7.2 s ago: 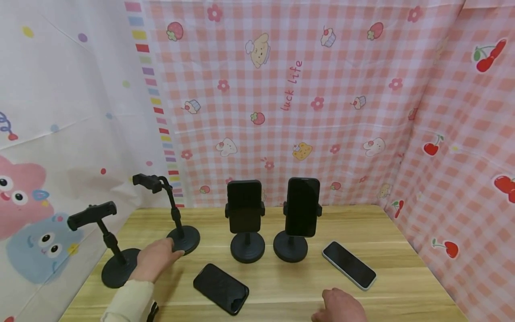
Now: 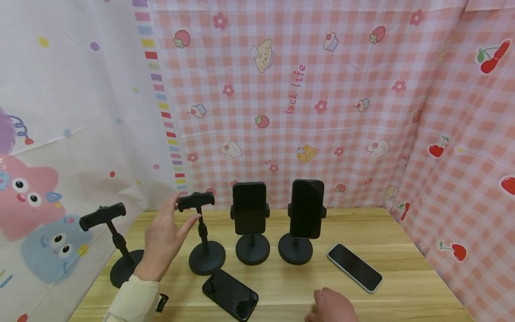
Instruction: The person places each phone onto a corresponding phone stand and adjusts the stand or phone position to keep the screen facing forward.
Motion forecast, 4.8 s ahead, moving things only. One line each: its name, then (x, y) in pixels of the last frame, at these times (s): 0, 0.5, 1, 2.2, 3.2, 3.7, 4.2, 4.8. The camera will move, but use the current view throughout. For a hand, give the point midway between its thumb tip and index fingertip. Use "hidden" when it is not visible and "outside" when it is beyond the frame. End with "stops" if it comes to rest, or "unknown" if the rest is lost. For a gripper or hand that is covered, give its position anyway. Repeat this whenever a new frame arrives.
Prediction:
left hand: (192, 203) (199, 199) (204, 197) (201, 197) (203, 196) (201, 196) (194, 197) (187, 201)
right hand: (306, 309) (302, 305) (298, 304) (284, 304) (252, 295) (246, 296) (245, 298) (243, 299)

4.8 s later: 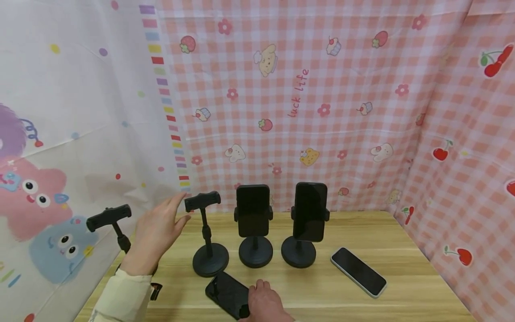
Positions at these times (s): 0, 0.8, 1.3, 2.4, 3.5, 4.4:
black smartphone: (232, 296) (233, 297) (236, 299) (229, 284) (218, 263) (208, 236)
left hand: (191, 203) (188, 207) (187, 210) (183, 214) stops
right hand: (246, 301) (246, 305) (250, 305) (242, 294) (225, 271) (212, 246)

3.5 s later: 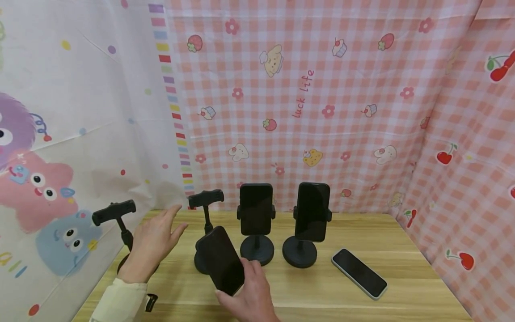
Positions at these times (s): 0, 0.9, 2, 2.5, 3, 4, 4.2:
black phone stand: (208, 226) (208, 226) (200, 263) (200, 262) (200, 263) (197, 265) (197, 265)
black smartphone: (220, 260) (211, 233) (204, 210) (202, 204) (204, 202) (200, 205) (200, 205)
left hand: (186, 213) (188, 211) (193, 201) (191, 196) (194, 195) (192, 198) (191, 199)
right hand: (227, 268) (215, 244) (205, 221) (205, 212) (205, 209) (201, 213) (202, 214)

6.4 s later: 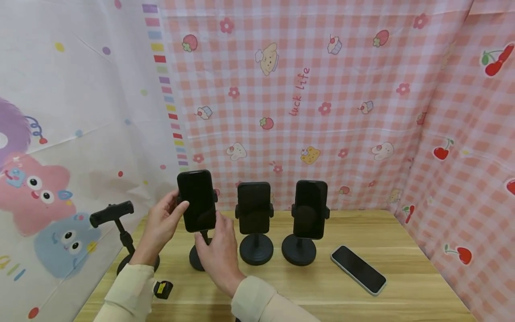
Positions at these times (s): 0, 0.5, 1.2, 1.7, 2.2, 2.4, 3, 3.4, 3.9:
left hand: (189, 193) (191, 189) (191, 191) (190, 197) (191, 208) (190, 214) (193, 236) (187, 255) (171, 263)
right hand: (207, 217) (210, 221) (210, 230) (215, 248) (229, 262) (237, 266) (267, 275) (291, 281) (311, 287)

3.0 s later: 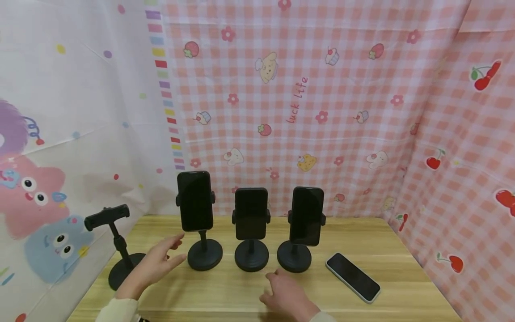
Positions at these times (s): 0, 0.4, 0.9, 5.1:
black phone stand: (120, 244) (120, 244) (120, 244) (194, 268)
left hand: (189, 240) (182, 260) (165, 268) (198, 253)
right hand: (262, 281) (286, 287) (307, 294) (323, 310)

